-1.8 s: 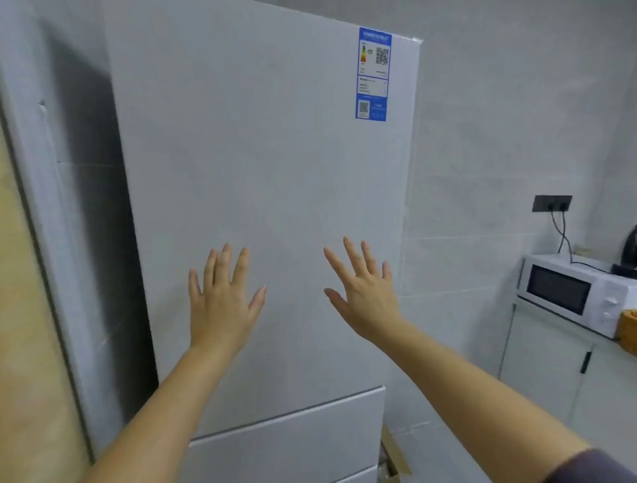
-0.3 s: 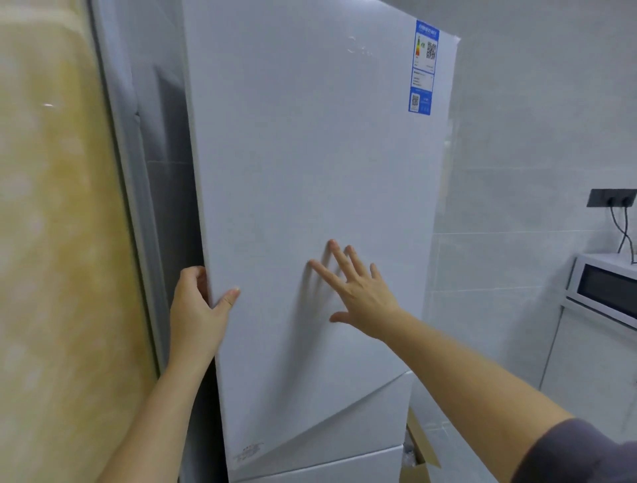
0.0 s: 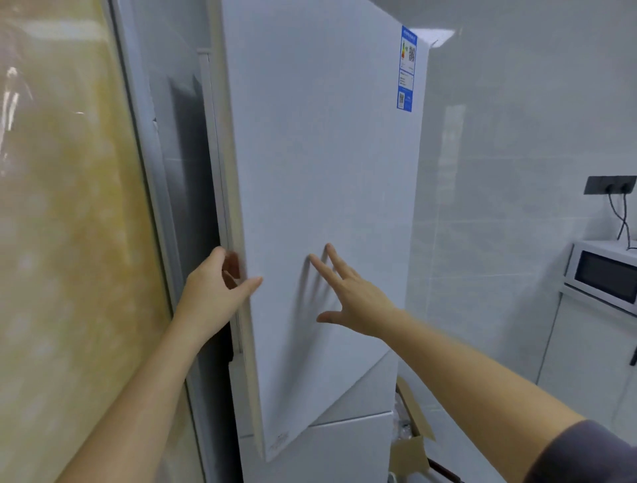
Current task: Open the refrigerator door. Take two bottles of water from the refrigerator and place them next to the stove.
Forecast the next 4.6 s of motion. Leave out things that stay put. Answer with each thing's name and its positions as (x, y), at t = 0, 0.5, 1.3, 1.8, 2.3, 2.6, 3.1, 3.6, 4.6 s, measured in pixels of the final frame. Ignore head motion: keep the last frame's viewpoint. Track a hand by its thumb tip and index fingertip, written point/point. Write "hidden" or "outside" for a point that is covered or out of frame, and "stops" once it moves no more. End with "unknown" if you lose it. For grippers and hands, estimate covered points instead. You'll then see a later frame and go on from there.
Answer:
white refrigerator door: (323, 214) (323, 217) (366, 230) (465, 234) (506, 237) (517, 231) (513, 216) stops
left hand: (262, 275)/(242, 263) (279, 232)/(243, 157) (342, 232)/(343, 142) (429, 358)/(398, 347) (494, 355)/(471, 370) (547, 356)/(513, 367) (591, 354)/(561, 357) (604, 338)/(593, 344) (628, 319)/(619, 328)
right hand: (317, 316)/(311, 253) (265, 324)/(321, 255) (350, 341)/(390, 280) (505, 330)/(497, 301) (621, 325)/(606, 352) outside outside outside outside

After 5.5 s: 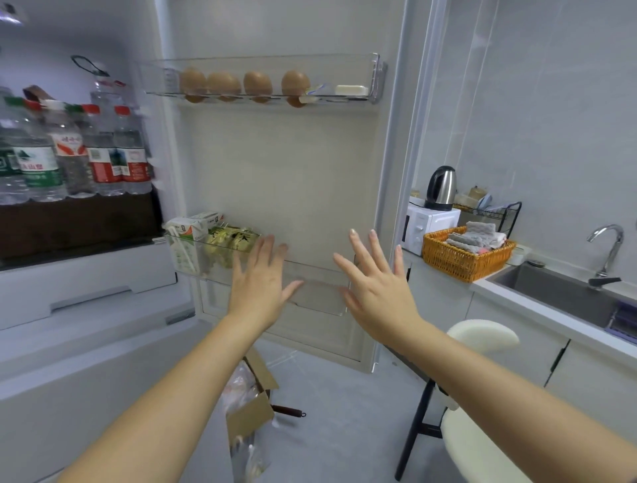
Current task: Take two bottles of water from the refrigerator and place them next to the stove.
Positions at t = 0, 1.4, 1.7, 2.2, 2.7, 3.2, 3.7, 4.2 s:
red-capped water bottle: outside outside outside outside outside outside outside (107, 258)
left hand: (300, 277)/(281, 244) (127, 304)/(123, 256) (42, 307)/(33, 261) outside outside outside outside (98, 229)/(108, 219)
right hand: (343, 287)/(337, 256) (234, 305)/(226, 265) (148, 302)/(135, 268) (92, 275)/(77, 249) (55, 229)/(39, 201) (62, 236)/(45, 204) (4, 239)/(11, 203) (96, 280)/(112, 255)

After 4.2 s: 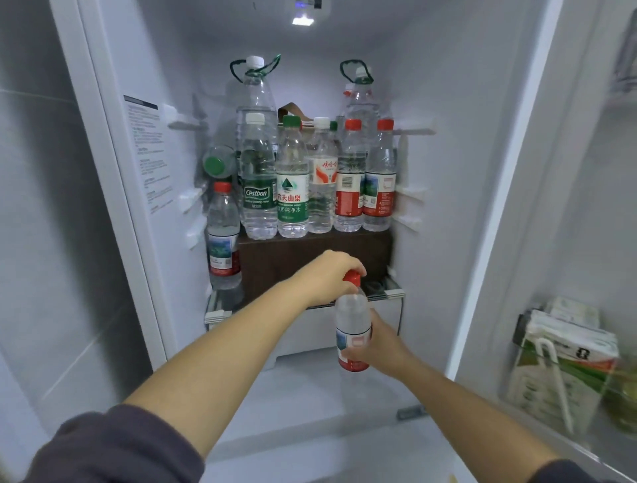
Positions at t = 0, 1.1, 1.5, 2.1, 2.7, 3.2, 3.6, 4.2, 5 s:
red-capped water bottle: (352, 323) (366, 331) (366, 330) (367, 332) (370, 335) (371, 338) (371, 338) (369, 335) (356, 337)
green-capped water bottle: (218, 162) (218, 162) (222, 154) (224, 156) (232, 178) (288, 328) (305, 359) (304, 347) (289, 345)
left hand: (357, 288)/(363, 272) (232, 216)/(234, 195) (214, 182)/(221, 161) (212, 152)/(217, 141) (214, 162)/(218, 148) (299, 305)/(296, 286) (319, 330)/(313, 314) (320, 337)/(300, 308) (315, 372)/(290, 350)
right hand: (337, 351)/(348, 313) (353, 330)/(358, 312) (351, 336)/(359, 317) (352, 333)/(358, 315) (354, 342)/(364, 314) (358, 341)/(367, 311) (355, 339)/(369, 312) (355, 354)/(367, 329) (337, 371)/(348, 345)

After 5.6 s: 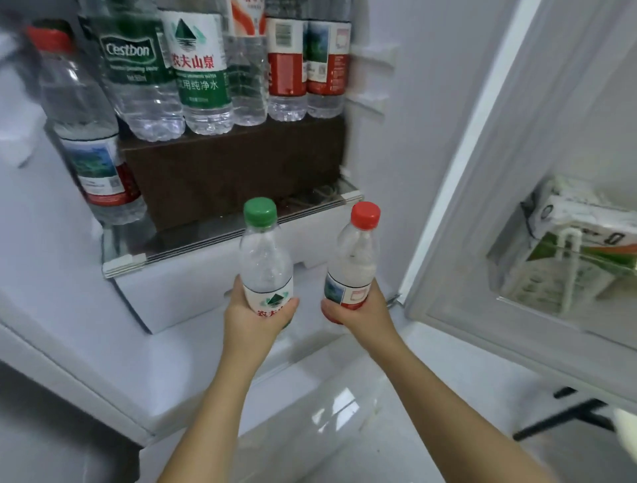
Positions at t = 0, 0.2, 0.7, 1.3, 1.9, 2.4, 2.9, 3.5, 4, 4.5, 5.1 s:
red-capped water bottle: (351, 265) (395, 296) outside hidden hidden hidden hidden hidden hidden hidden hidden
green-capped water bottle: (267, 265) (318, 279) outside hidden hidden hidden hidden hidden hidden hidden hidden
left hand: (295, 305)/(268, 280) (342, 328)/(313, 289) outside/(559, 446) unknown
right hand: (321, 305)/(338, 278) (356, 332)/(372, 303) outside unknown

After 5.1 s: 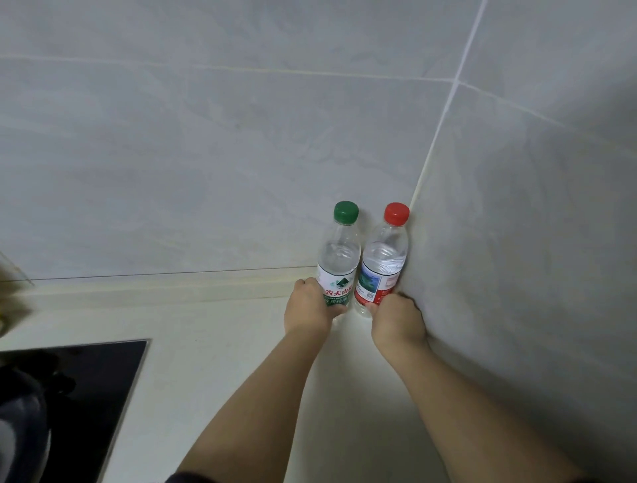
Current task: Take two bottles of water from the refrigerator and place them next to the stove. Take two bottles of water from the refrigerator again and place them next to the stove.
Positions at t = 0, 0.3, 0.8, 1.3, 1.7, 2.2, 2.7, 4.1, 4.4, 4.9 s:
left hand: (345, 306)/(320, 291) (350, 307)/(325, 289) (342, 309)/(320, 294) (319, 330)/(289, 302) outside/(100, 388) unknown
right hand: (371, 302)/(387, 303) (372, 303)/(387, 302) (372, 303)/(388, 301) (369, 317)/(391, 308) (250, 443)/(288, 361) unknown

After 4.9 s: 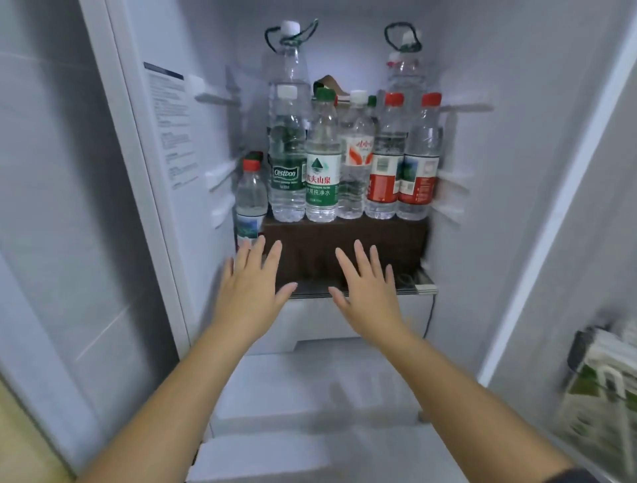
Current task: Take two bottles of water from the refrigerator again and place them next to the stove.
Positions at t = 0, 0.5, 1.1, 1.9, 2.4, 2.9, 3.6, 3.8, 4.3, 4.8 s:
red-capped water bottle: (251, 207) (251, 207) (248, 223) (289, 240) (313, 240) (349, 233) (357, 239) stops
green-capped water bottle: hidden hidden hidden (261, 189) (261, 189) (261, 189) (261, 189) (266, 189) (269, 191) (286, 189)
left hand: (292, 277)/(275, 237) (258, 223)/(259, 183) (249, 187)/(250, 162) (302, 193)/(295, 184) (316, 188)/(314, 176) (247, 204)/(251, 199) (250, 188)/(250, 155) (255, 177)/(261, 156) (258, 184)/(251, 160) (248, 164)/(246, 154)
right hand: (332, 284)/(341, 246) (338, 256)/(344, 216) (337, 261)/(343, 216) (336, 268)/(343, 217) (300, 241)/(327, 215) (332, 225)/(348, 217) (345, 232)/(360, 221) (343, 233)/(358, 222) (340, 236)/(357, 222) (341, 234)/(350, 222)

